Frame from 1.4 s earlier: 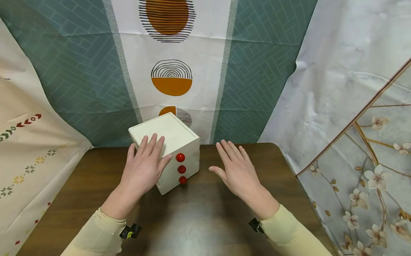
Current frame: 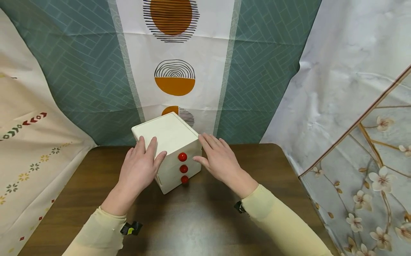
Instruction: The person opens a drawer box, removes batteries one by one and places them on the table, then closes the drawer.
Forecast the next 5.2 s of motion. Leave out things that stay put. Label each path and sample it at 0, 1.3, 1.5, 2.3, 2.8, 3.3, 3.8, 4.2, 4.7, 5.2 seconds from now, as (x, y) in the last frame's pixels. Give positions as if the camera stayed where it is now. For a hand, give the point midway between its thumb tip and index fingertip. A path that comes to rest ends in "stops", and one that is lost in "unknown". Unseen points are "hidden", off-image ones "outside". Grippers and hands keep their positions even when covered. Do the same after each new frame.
white three-drawer box: (171, 147) (171, 148) (172, 148) (176, 149) (181, 150) (187, 150) (192, 150) (196, 151) (198, 150) (199, 148)
left hand: (157, 147) (156, 149) (157, 149) (159, 149) (163, 147) (168, 146) (173, 144) (178, 143) (180, 142) (182, 138)
right hand: (195, 148) (189, 150) (190, 151) (194, 155) (198, 157) (203, 158) (207, 160) (211, 161) stops

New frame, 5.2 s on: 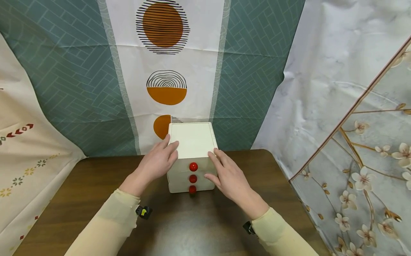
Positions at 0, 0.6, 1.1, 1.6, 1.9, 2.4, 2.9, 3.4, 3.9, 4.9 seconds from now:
right hand: (206, 165) (206, 161) (206, 159) (207, 157) (207, 157) (207, 157) (207, 157) (207, 158) (204, 162) (193, 163)

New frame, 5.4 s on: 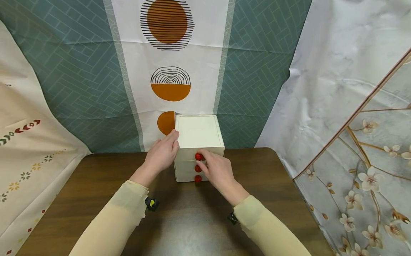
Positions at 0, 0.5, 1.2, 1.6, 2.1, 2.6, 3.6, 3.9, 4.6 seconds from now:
white drawer with red knob: (198, 154) (199, 154) (199, 156) (199, 157) (199, 158) (199, 160) (199, 164) (199, 164) (200, 167)
right hand: (195, 158) (196, 159) (196, 162) (196, 166) (196, 169) (196, 172) (196, 181) (196, 183) (197, 187)

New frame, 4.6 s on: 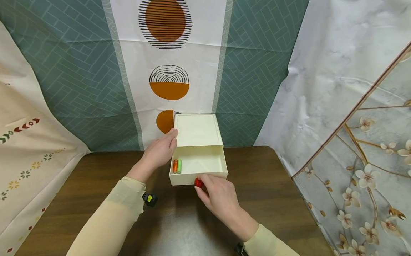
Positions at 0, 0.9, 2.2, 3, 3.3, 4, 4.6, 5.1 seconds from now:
right hand: (196, 185) (196, 190) (196, 186) (195, 185) (195, 187) (196, 186) (196, 178) (191, 170)

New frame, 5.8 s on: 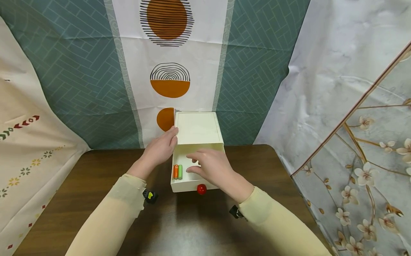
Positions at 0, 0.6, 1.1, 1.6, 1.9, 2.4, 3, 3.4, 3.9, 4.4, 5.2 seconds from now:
green battery: (180, 171) (180, 171) (180, 171) (180, 171) (180, 171) (181, 171) (180, 170) (182, 168) (189, 165) (197, 163) (221, 153)
right hand: (186, 165) (182, 169) (179, 172) (178, 173) (179, 174) (179, 175) (179, 176) (179, 174) (187, 170) (196, 168) (219, 156)

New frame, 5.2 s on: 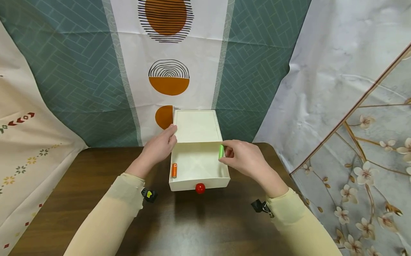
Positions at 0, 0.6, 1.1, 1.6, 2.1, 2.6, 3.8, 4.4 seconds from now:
green battery: (221, 152) (238, 153) (242, 160) (241, 161) (236, 162) (233, 162) stops
right hand: (219, 155) (237, 154) (241, 161) (240, 162) (235, 163) (232, 163) stops

